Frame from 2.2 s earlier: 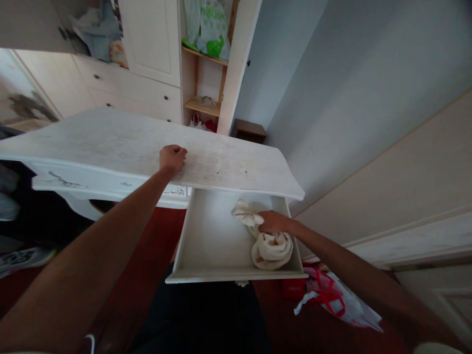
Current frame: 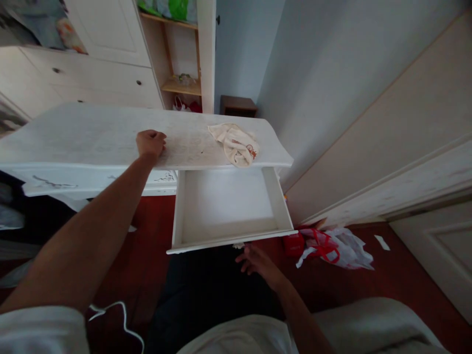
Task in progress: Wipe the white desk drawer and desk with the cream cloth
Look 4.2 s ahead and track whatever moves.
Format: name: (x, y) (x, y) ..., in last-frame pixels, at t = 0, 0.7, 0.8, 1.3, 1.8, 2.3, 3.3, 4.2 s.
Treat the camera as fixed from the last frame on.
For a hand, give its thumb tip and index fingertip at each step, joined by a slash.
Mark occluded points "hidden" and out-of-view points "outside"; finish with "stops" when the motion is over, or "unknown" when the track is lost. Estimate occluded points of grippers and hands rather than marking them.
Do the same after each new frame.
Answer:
white desk drawer: (229, 209) (229, 209) (230, 208) (231, 194) (229, 183) (228, 179) (231, 171) (231, 171)
left hand: (165, 138)/(167, 141) (164, 138)/(165, 139) (164, 137)/(165, 139) (164, 137)/(167, 140) (164, 138)/(166, 142) (164, 138)/(167, 142) (164, 137)/(166, 142) (206, 130)/(200, 134)
right hand: (245, 252)/(240, 253) (243, 241)/(237, 253) (243, 238)/(237, 250) (238, 217)/(236, 219) (231, 188)/(230, 192) (229, 177)/(230, 185) (261, 131)/(263, 139) (263, 141)/(264, 148)

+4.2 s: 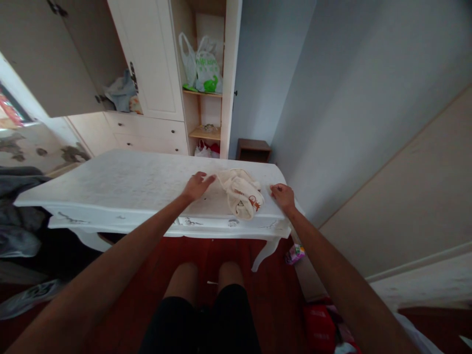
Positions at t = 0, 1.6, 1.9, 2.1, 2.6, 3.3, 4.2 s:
cream cloth with red print: (240, 193) hidden (250, 238) (283, 240) (248, 232) (173, 205) (220, 184)

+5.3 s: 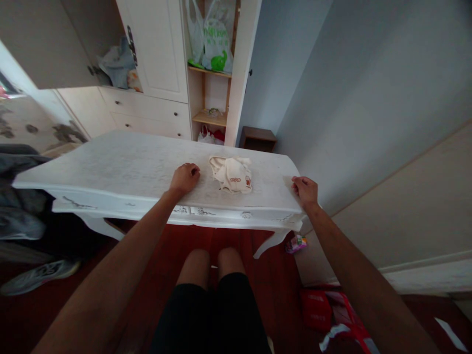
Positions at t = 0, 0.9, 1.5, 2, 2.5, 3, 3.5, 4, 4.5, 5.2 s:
white desk drawer: (246, 214) (246, 214) (246, 214) (246, 214) (246, 214) (246, 214) (243, 217) (243, 216) (243, 223) (241, 250)
left hand: (196, 173)/(200, 173) (193, 168)/(195, 167) (193, 168)/(195, 167) (193, 168)/(194, 166) (192, 167)/(195, 166) (191, 166)/(193, 165) (190, 165)/(191, 165) stops
right hand: (292, 176)/(293, 183) (292, 177)/(293, 183) (293, 177)/(293, 183) (292, 176)/(293, 183) (303, 184)/(300, 192) (246, 221)/(235, 232) (252, 209)/(241, 216) (249, 209)/(244, 216) (251, 221)/(245, 229) (249, 270)/(244, 279)

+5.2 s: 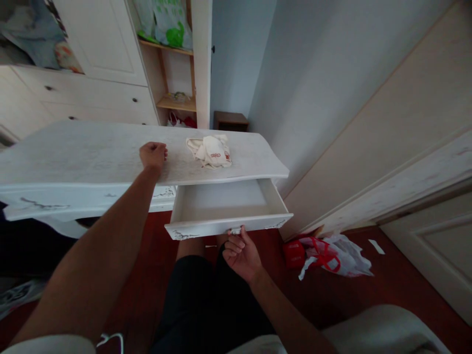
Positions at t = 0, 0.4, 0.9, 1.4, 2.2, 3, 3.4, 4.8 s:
cream cloth with red print: (210, 150) (210, 150) (210, 150) (210, 150) (209, 154) (215, 219) (237, 215) (203, 211)
white desk drawer: (228, 208) (230, 218) (229, 224) (229, 220) stops
right hand: (237, 225)/(234, 232) (246, 241)/(243, 249) (246, 252)/(241, 262) (269, 241)/(268, 244) (198, 164)/(201, 141) (225, 229)/(211, 207) (254, 230)/(234, 205) (202, 201)/(203, 186)

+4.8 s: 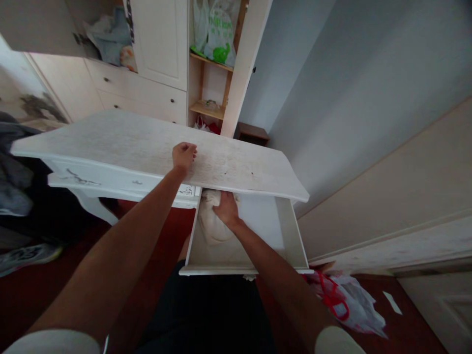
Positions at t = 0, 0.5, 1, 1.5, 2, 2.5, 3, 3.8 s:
cream cloth with red print: (215, 216) (207, 248) (285, 244) (278, 219) (250, 218) (204, 211) (223, 256) (279, 214)
right hand: (217, 206)/(220, 191) (208, 254)/(202, 252) (276, 256)/(269, 256) (267, 210)/(265, 210) (257, 209)/(248, 199) (200, 223)/(189, 216) (219, 281)/(211, 280) (296, 224)/(281, 209)

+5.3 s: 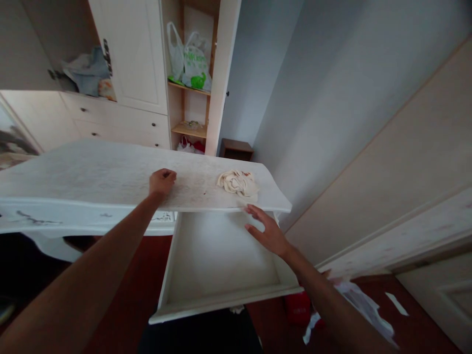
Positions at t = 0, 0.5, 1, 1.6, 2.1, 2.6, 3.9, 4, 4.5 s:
white desk drawer: (227, 264) (227, 264) (231, 258) (231, 257) (231, 230) (228, 219) stops
left hand: (175, 175)/(175, 177) (176, 176)/(177, 176) (175, 176)/(176, 177) (176, 174)/(175, 176) (174, 175)/(175, 177) (174, 174)/(175, 176) (196, 170)/(190, 172) (207, 168)/(197, 170) (246, 183)/(238, 175)
right hand: (246, 225)/(244, 206) (247, 319)/(239, 328) (244, 307)/(231, 314) (247, 289)/(235, 297) (237, 240)/(230, 246) (232, 214)/(227, 222) (268, 187)/(266, 192) stops

